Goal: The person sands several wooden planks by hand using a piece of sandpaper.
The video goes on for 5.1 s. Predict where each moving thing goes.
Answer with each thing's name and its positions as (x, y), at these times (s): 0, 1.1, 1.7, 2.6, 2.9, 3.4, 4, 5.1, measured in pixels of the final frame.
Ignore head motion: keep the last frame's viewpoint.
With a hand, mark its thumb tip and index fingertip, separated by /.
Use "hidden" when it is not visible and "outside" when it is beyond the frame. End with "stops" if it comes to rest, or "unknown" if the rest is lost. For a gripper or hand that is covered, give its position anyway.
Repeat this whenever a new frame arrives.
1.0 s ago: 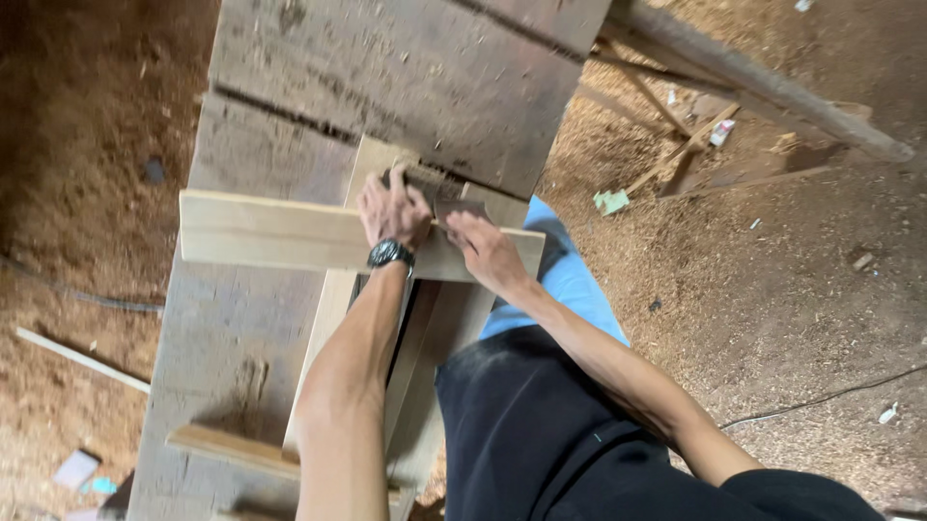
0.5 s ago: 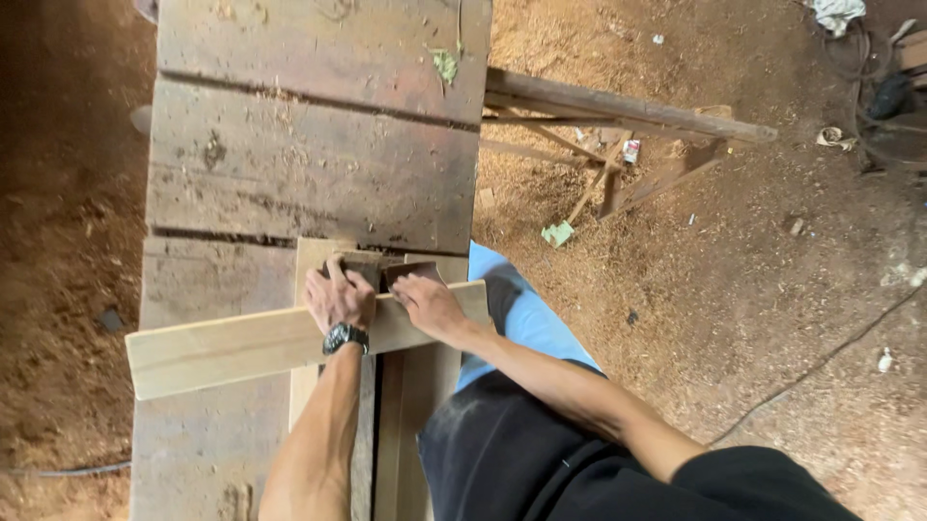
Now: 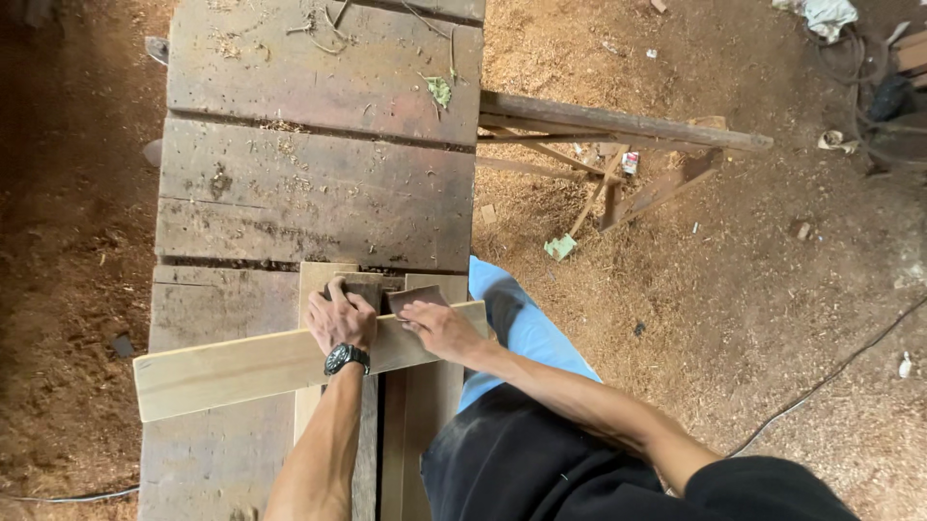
light wooden plank: (311, 359) (319, 358) (318, 362) (318, 359) (316, 359) (318, 360) (323, 359) (349, 346)
piece of sandpaper: (416, 301) (404, 292) (401, 283) (411, 296) (405, 291) (402, 290) (416, 271) (485, 289)
left hand: (349, 295)/(339, 279) (343, 290)/(336, 279) (344, 293)/(335, 280) (347, 294)/(338, 281) (346, 294)/(337, 280) (347, 292)/(336, 287) (342, 299)/(333, 284) (296, 325)/(271, 311)
right hand: (404, 322)/(396, 309) (401, 335)/(387, 317) (400, 322)/(386, 300) (403, 321)/(397, 307) (400, 326)/(391, 308) (411, 317)/(395, 300) (417, 278)/(409, 280) (507, 267)/(482, 275)

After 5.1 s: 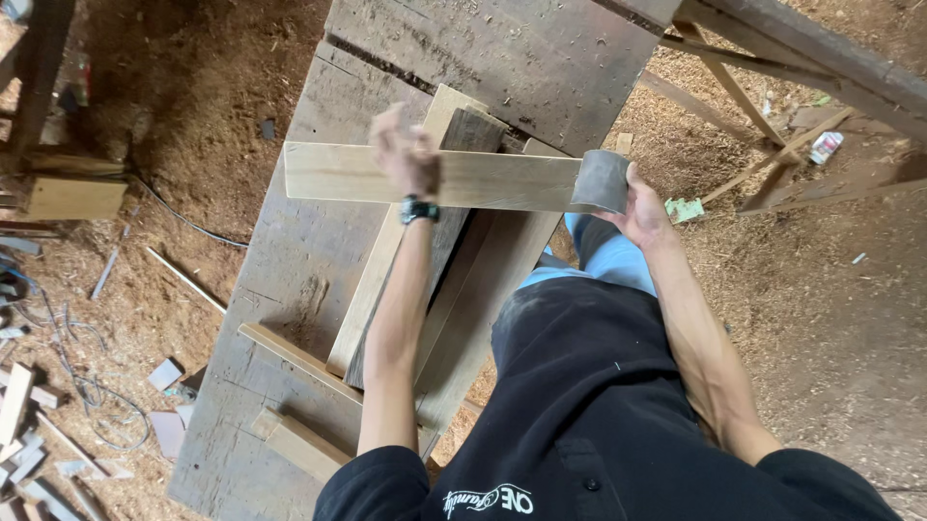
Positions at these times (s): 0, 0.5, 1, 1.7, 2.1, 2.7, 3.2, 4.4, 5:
light wooden plank: (450, 179) (460, 184) (495, 216) (492, 216) (484, 223) (458, 204) (440, 204) (445, 195) (442, 194)
piece of sandpaper: (601, 181) (602, 183) (632, 198) (622, 177) (597, 134) (542, 80) (473, 48) (416, 159) (402, 164)
left hand: (416, 132)/(402, 106) (311, 177)/(298, 179) (363, 237)/(338, 236) (397, 215)/(383, 213) (414, 220)/(398, 222) (432, 244)/(391, 230) (454, 265)/(393, 249) (404, 207)/(409, 208) (404, 210)/(412, 210)
right hand: (635, 165)/(603, 167) (632, 162)/(608, 166) (662, 176)/(643, 176) (652, 156)/(637, 157) (620, 106)/(609, 112) (556, 40)/(548, 46) (472, 6)/(467, 20) (444, 166)/(413, 185) (422, 180)/(402, 189)

